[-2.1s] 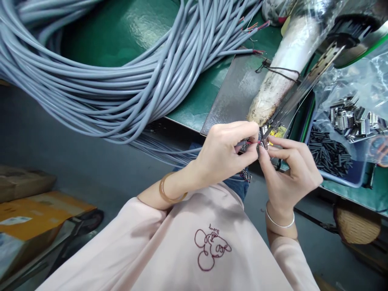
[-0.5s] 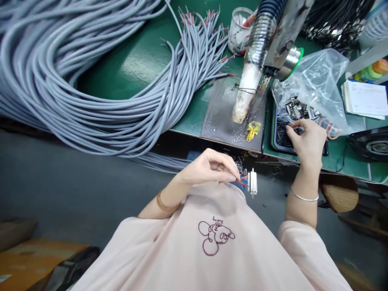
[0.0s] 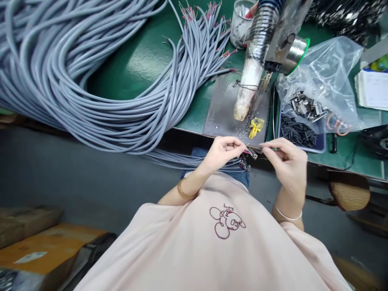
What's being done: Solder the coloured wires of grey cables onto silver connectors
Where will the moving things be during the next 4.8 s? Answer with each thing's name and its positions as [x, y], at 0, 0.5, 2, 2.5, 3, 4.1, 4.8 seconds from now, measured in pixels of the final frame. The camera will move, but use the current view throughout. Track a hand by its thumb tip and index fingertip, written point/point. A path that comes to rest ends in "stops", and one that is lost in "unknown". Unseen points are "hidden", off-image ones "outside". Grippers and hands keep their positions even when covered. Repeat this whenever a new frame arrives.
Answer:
grey cable with coloured wires: [241, 150] [240, 154] [233, 141] [235, 135] [236, 132] [236, 132] [236, 136]
silver connector: [252, 153] [252, 159] [241, 134] [245, 130] stops
small black sleeve tube: [256, 146] [247, 150] hidden hidden hidden hidden hidden
left hand: [249, 148]/[246, 151] [249, 156]/[244, 157] [243, 140]/[238, 143] [241, 135]/[240, 138] stops
right hand: [265, 149]/[261, 148] [250, 148]/[251, 153] [261, 142]/[263, 141] [251, 141]/[253, 143] [251, 137]/[252, 138] [247, 134]/[248, 136] [248, 139]/[248, 141]

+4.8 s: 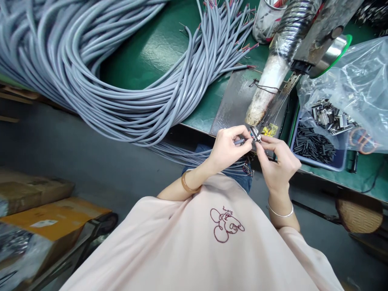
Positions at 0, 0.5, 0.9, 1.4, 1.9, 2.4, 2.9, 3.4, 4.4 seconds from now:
grey cable with coloured wires: [245, 141] [243, 146] [234, 170] hidden hidden hidden hidden hidden hidden
silver connector: [255, 135] [255, 141] [245, 170] hidden hidden hidden hidden hidden hidden
grey cable with coloured wires: hidden hidden hidden [186, 64] [175, 93] [272, 203] [236, 146] [240, 149] [244, 150]
silver connector: hidden hidden hidden hidden hidden [327, 120] [325, 126] [308, 145] [265, 150]
left hand: [251, 140]/[250, 144] [251, 149]/[250, 151] [237, 178]/[237, 178] [205, 83]/[200, 78] [180, 105]/[163, 72] [268, 215]/[276, 205] [245, 148]/[243, 145] [252, 151]/[246, 147] [255, 151]/[251, 152]

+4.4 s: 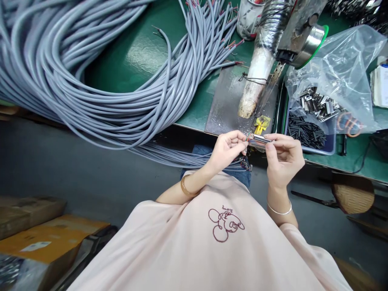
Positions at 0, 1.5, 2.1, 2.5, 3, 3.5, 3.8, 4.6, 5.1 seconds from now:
grey cable with coloured wires: [240, 143] [224, 152] [226, 146] [238, 143] [238, 135] stops
silver connector: [260, 140] [278, 134] [276, 135] [256, 137] [254, 133] [254, 131] stops
left hand: [251, 143]/[247, 145] [227, 148]/[222, 149] [228, 148]/[222, 149] [246, 140]/[237, 143] [248, 134]/[238, 137] stops
right hand: [267, 143]/[271, 145] [276, 142]/[281, 142] [273, 144]/[277, 145] [262, 147]/[263, 146] [256, 142]/[258, 145] [256, 139]/[257, 142] [256, 137]/[257, 140] stops

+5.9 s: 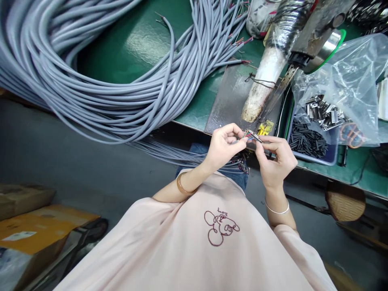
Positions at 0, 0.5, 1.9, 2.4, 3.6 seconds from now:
right hand: [258, 143]/[259, 148] [255, 143]/[258, 148] [271, 149]/[276, 146] [256, 145]/[258, 148] [253, 146]/[256, 151]

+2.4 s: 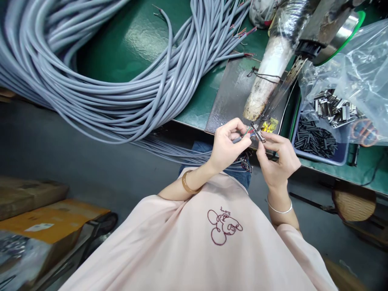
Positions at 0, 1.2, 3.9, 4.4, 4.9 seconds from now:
grey cable with coloured wires: [244, 136] [243, 135] [237, 147] [241, 152] [241, 154]
silver connector: [258, 133] [256, 132] [252, 148] [256, 155] [256, 150]
left hand: [251, 137]/[244, 138] [250, 137]/[244, 139] [244, 148]/[243, 146] [247, 155]/[251, 151] [249, 158]/[253, 153]

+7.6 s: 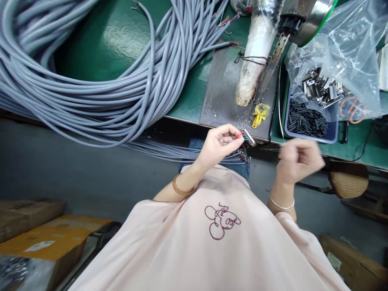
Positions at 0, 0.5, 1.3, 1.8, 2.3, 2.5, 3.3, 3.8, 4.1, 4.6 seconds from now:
grey cable with coloured wires: [236, 138] [236, 136] [234, 127] [235, 125] [234, 124] stops
silver connector: [249, 137] [248, 132] [248, 120] [248, 119] [249, 117] [249, 117] [250, 118] [250, 116] [248, 118] [249, 115]
left hand: [248, 140]/[239, 140] [246, 137]/[238, 137] [244, 126]/[239, 128] [244, 124]/[239, 127] stops
right hand: [283, 143]/[279, 143] [253, 140]/[254, 142] [253, 133]/[256, 138] [254, 131]/[257, 136] [254, 129]/[257, 134] [254, 129]/[256, 134] [254, 129]/[257, 134] [253, 126]/[255, 131] stops

